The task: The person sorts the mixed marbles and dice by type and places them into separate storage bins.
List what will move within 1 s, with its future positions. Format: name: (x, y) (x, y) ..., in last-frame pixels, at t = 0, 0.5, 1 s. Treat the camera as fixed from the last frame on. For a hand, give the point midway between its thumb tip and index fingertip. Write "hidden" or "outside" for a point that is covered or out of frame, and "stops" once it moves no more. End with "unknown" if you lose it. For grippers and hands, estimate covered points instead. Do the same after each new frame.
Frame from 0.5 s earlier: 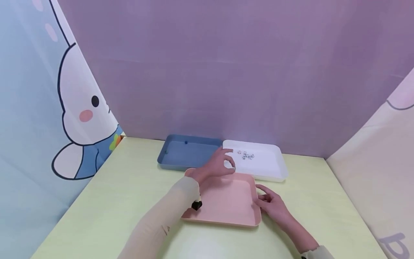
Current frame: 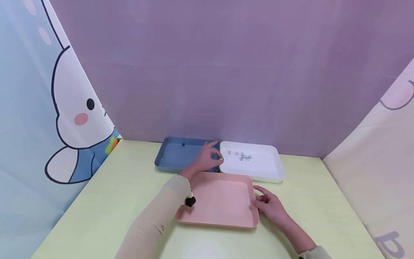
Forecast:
left hand: (221, 161) (217, 158) (215, 155)

